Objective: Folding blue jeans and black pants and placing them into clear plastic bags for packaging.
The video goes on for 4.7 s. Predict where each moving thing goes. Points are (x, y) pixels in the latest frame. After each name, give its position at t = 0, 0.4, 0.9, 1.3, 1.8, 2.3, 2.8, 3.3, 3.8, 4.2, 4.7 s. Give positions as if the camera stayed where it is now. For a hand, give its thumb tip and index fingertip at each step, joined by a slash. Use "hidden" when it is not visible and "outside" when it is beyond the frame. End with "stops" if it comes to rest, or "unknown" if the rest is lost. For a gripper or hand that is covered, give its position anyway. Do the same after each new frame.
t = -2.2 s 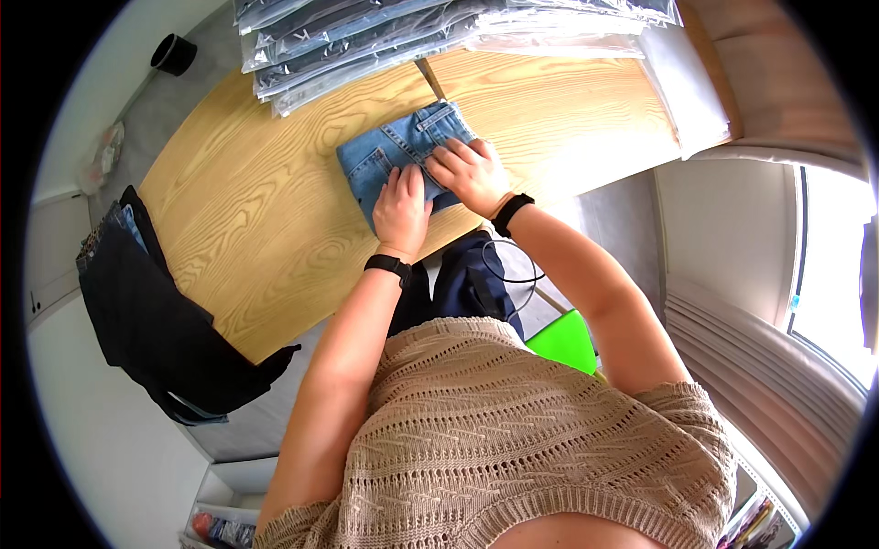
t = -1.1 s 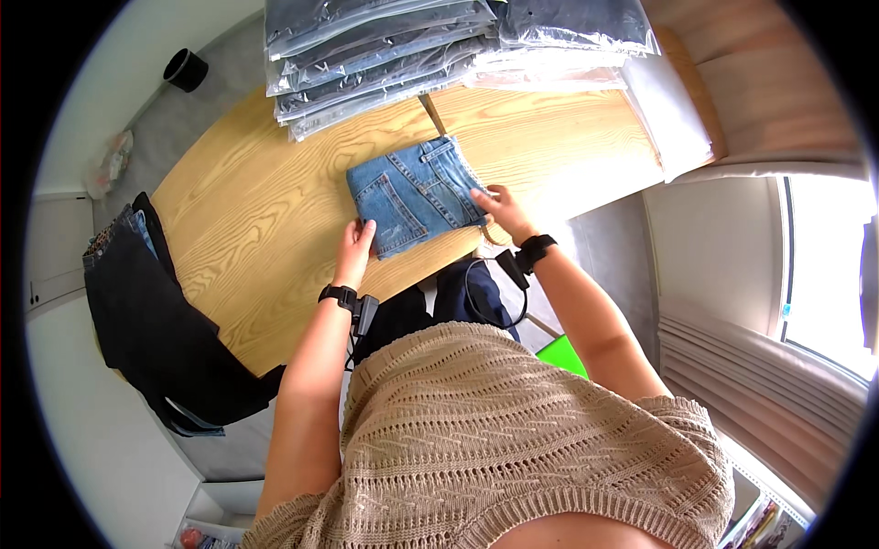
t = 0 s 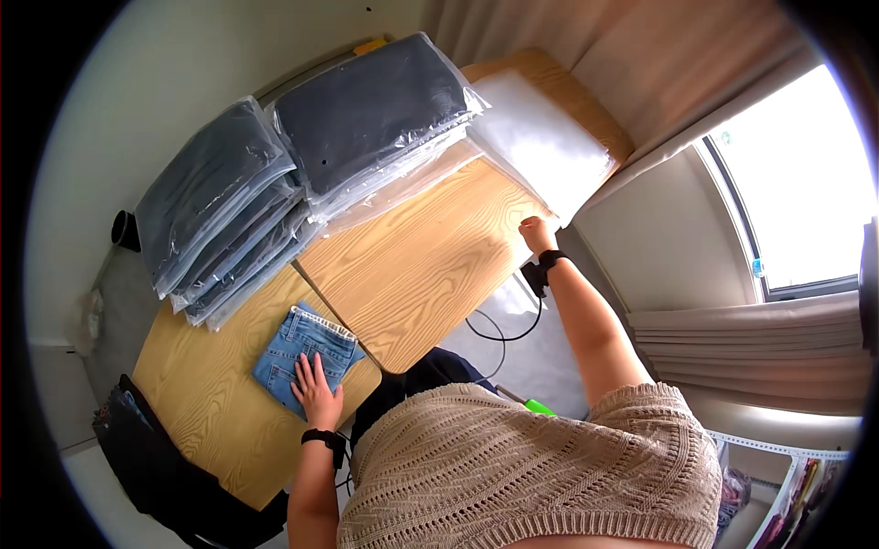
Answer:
blue jeans: (306, 357) (301, 358) (302, 360) (304, 357) (302, 354) (290, 372) (270, 414) (259, 431) (303, 381) (297, 389) (283, 406)
clear plastic bag: (541, 141) (541, 141) (535, 134) (545, 132) (508, 220) (446, 253) (411, 268) (437, 270) stops
left hand: (337, 388)/(314, 355) (332, 387)/(304, 357) (333, 391)/(299, 360) (336, 389)/(300, 357) (339, 370)/(305, 349) (276, 399)/(273, 393) (256, 483)/(257, 487) (288, 417)/(280, 407) (297, 425)/(288, 411) (289, 429)/(280, 411) (291, 428)/(282, 410)
right hand: (517, 226)/(521, 224) (508, 201)/(510, 191) (541, 194)/(538, 196) (535, 186)/(537, 190) (453, 272)/(457, 274) (388, 294)/(392, 299) (373, 316)/(369, 290) (308, 406)/(304, 382) (406, 306)/(407, 284) (324, 382)/(331, 368) (294, 407)/(292, 391)

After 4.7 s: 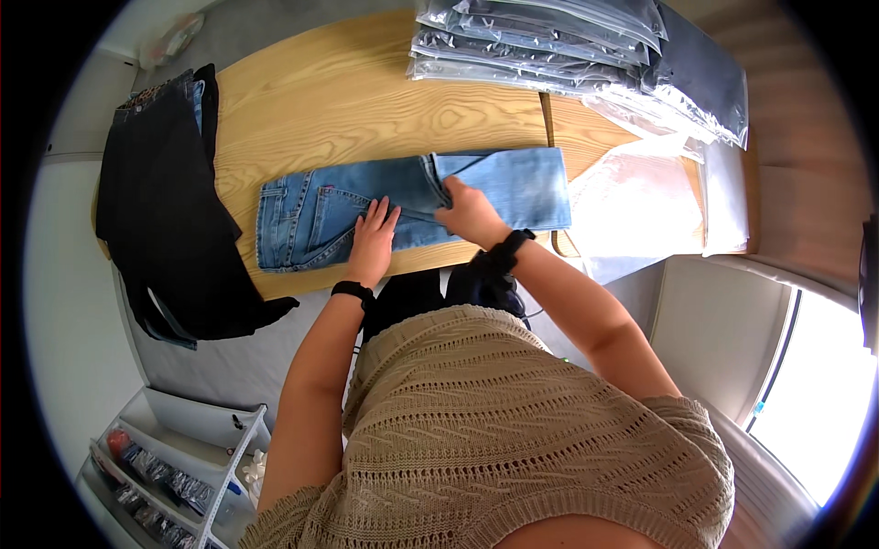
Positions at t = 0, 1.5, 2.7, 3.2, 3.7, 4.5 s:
blue jeans: (412, 203) (409, 205) (483, 193) (478, 190) (476, 190) (485, 187)
left hand: (388, 232)/(397, 208) (282, 242)/(265, 242) (419, 242)/(445, 207) (423, 246)/(441, 206) (426, 246)/(442, 206) (430, 241)/(444, 203)

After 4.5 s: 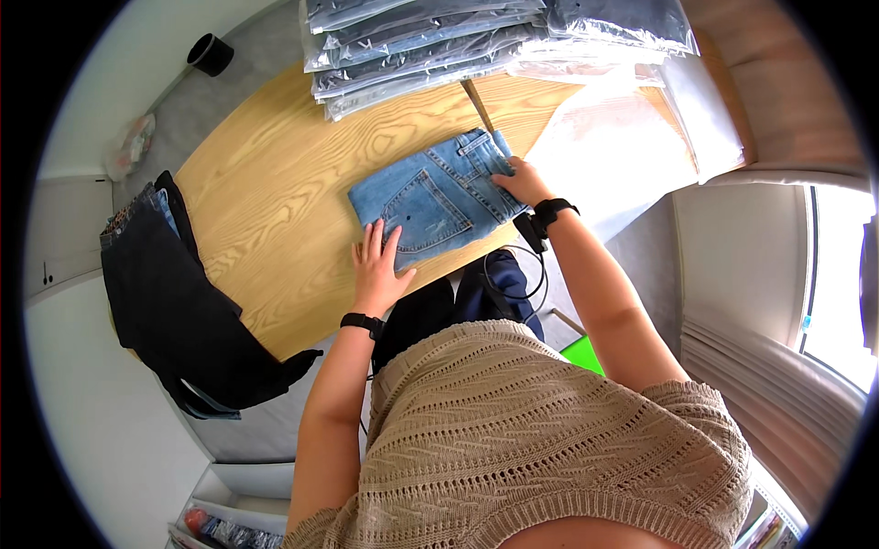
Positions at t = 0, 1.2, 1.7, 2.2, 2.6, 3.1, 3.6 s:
blue jeans: (437, 196) (373, 243) (375, 244) (376, 242) (373, 245) (324, 259) (326, 260)
left hand: (403, 267)/(400, 228) (327, 307)/(327, 272) (330, 307)/(329, 271) (368, 298)/(349, 258) (388, 262)/(374, 244) (215, 332)/(214, 341) (317, 276)/(307, 268)
right hand: (490, 174)/(504, 163) (419, 189)/(425, 180) (423, 190)/(427, 183) (430, 193)/(430, 178) (436, 213)/(443, 200) (437, 213)/(441, 193) (436, 200)/(421, 189)

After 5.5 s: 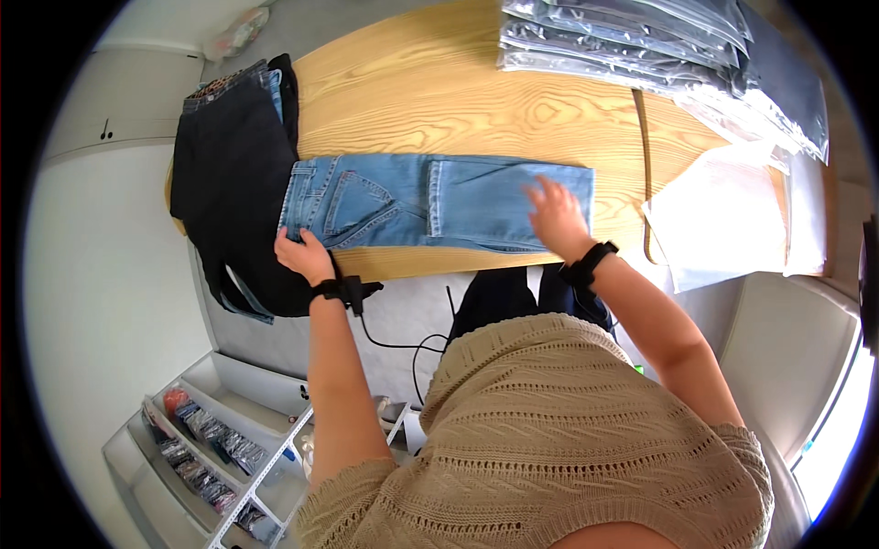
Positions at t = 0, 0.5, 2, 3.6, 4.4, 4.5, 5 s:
blue jeans: (437, 200) (429, 203) (499, 203) (496, 175) (496, 175) (496, 175) (504, 196)
clear plastic bag: (714, 215) (714, 215) hidden (731, 216) (649, 196) (647, 191) (384, 124)
left hand: (302, 229)/(284, 228) (298, 220)/(276, 220) (484, 244)/(475, 221) (505, 220)/(505, 183) (588, 189)/(611, 177) (585, 185)/(613, 170) (304, 219)/(296, 184)
right hand: (535, 212)/(529, 185) (502, 245)/(486, 215) (528, 211)/(528, 194) (641, 188)/(665, 191) (569, 272)/(571, 266) (566, 272)/(569, 266) (585, 190)/(596, 182)

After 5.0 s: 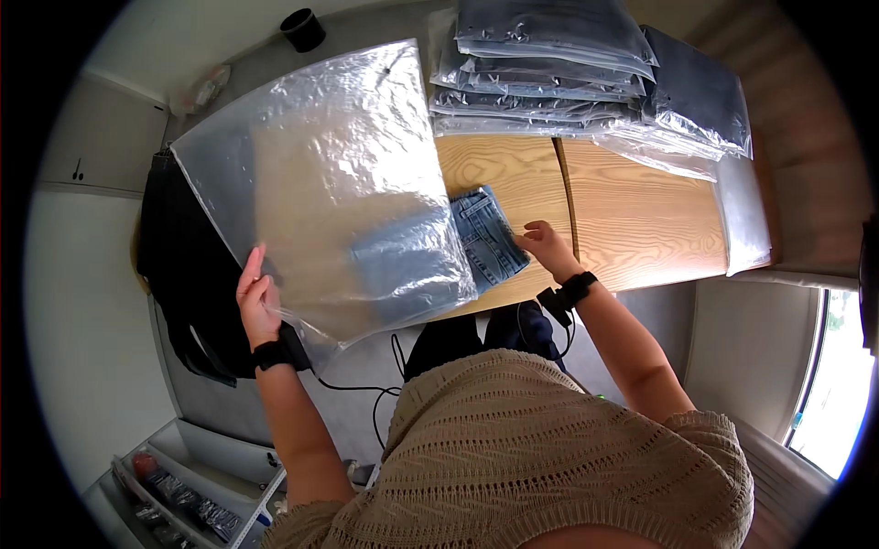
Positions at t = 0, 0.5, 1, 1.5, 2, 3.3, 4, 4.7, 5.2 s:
blue jeans: (442, 253) (468, 254) (549, 245) (559, 241) (466, 249) (424, 258) (415, 254) (419, 252) (445, 227)
clear plastic bag: (332, 192) (351, 219) (357, 219) stops
left hand: (264, 279)/(257, 248) (295, 269)/(287, 253) (354, 258)/(353, 250) (523, 269)/(512, 259) (440, 308)/(416, 295) (449, 310)/(425, 303) (450, 282)/(425, 281) (458, 287)/(443, 264) (378, 330)/(373, 319)
right hand: (515, 238)/(526, 229) (527, 245)/(527, 237) (605, 247)/(604, 243) (611, 244)/(604, 236) (527, 221)/(517, 210) (446, 293)/(427, 275) (455, 265)/(449, 246) (443, 275)/(441, 254) (475, 236)/(465, 210)

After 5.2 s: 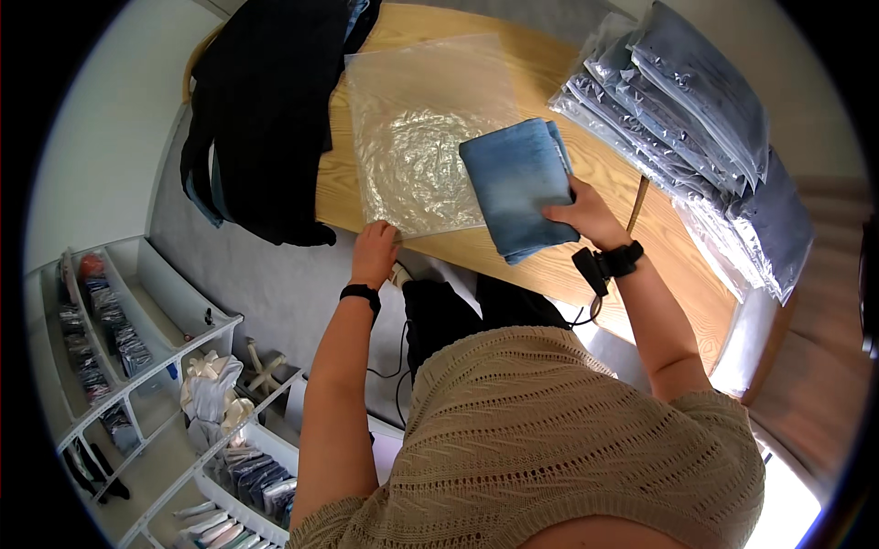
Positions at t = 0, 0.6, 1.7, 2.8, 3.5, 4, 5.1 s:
blue jeans: (519, 188) (546, 208) (560, 211) (588, 215) (570, 218) (528, 237) (478, 166)
clear plastic bag: (433, 137) (435, 134) (446, 134) (448, 134) (449, 132) (463, 119) (467, 145)
left hand: (392, 244)/(394, 230) (391, 241)/(397, 231) (431, 244)/(431, 234) (468, 227)/(463, 220) (460, 221)/(472, 204) (453, 204)/(483, 165) (498, 256)/(524, 232)
right hand: (546, 211)/(546, 185) (575, 235)/(573, 205) (589, 243)/(593, 215) (608, 243)/(614, 216) (597, 256)/(606, 222) (561, 266)/(556, 233) (483, 190)/(506, 180)

